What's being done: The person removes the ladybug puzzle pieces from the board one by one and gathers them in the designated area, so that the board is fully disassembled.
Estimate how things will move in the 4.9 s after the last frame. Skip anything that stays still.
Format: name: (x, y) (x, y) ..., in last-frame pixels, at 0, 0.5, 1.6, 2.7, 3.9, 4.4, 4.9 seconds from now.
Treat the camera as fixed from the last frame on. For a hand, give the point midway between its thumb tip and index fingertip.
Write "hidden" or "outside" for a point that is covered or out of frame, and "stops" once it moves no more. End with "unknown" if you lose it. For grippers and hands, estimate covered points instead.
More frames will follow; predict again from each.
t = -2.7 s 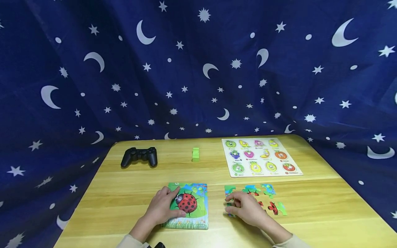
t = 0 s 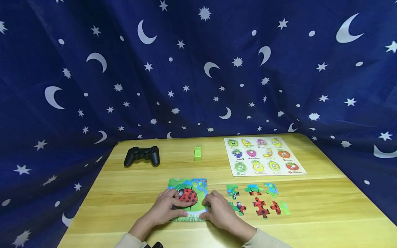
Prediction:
light green and white corner puzzle piece: (198, 215) (199, 215) (214, 212) (286, 230) (291, 229) stops
right hand: (205, 216) (204, 216) (221, 217) (298, 237) (302, 235) stops

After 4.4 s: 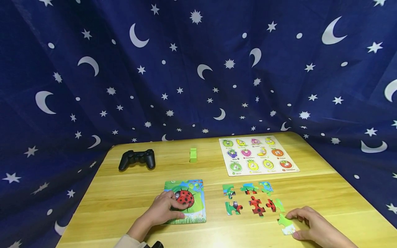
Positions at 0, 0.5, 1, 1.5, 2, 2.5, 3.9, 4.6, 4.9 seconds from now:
left hand: (191, 216) (191, 215) (191, 215) (194, 215) (194, 215) (192, 210) (183, 212) stops
right hand: (297, 230) (296, 229) (291, 226) (235, 216) (198, 214) (195, 217) stops

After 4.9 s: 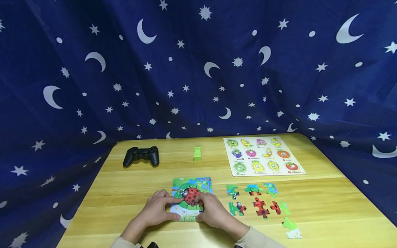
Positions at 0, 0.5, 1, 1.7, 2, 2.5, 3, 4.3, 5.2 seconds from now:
green grass edge puzzle piece with ladybug legs: (192, 215) (191, 215) (191, 215) (191, 214) (196, 212) (249, 209) (288, 215) (270, 230) (269, 228)
right hand: (199, 216) (199, 215) (199, 215) (199, 219) (203, 218) (257, 214) (297, 222) (280, 235) (279, 233)

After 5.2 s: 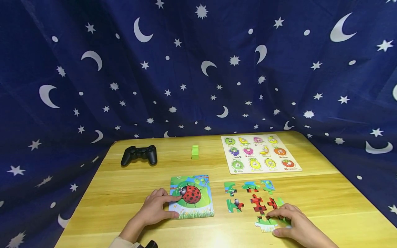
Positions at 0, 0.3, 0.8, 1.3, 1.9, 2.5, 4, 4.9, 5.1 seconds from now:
right hand: (276, 228) (276, 229) (276, 228) (276, 228) (266, 220) (205, 204) (184, 213) stops

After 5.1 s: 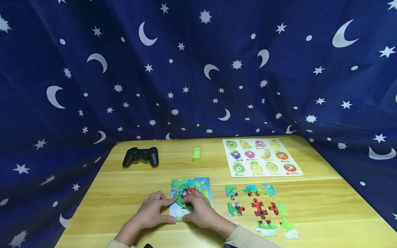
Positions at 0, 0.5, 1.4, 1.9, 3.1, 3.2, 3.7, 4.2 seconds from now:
dark green and white grass corner puzzle piece: (177, 213) (183, 204) (257, 213) (242, 226) (243, 231) stops
right hand: (184, 216) (189, 208) (265, 219) (250, 233) stops

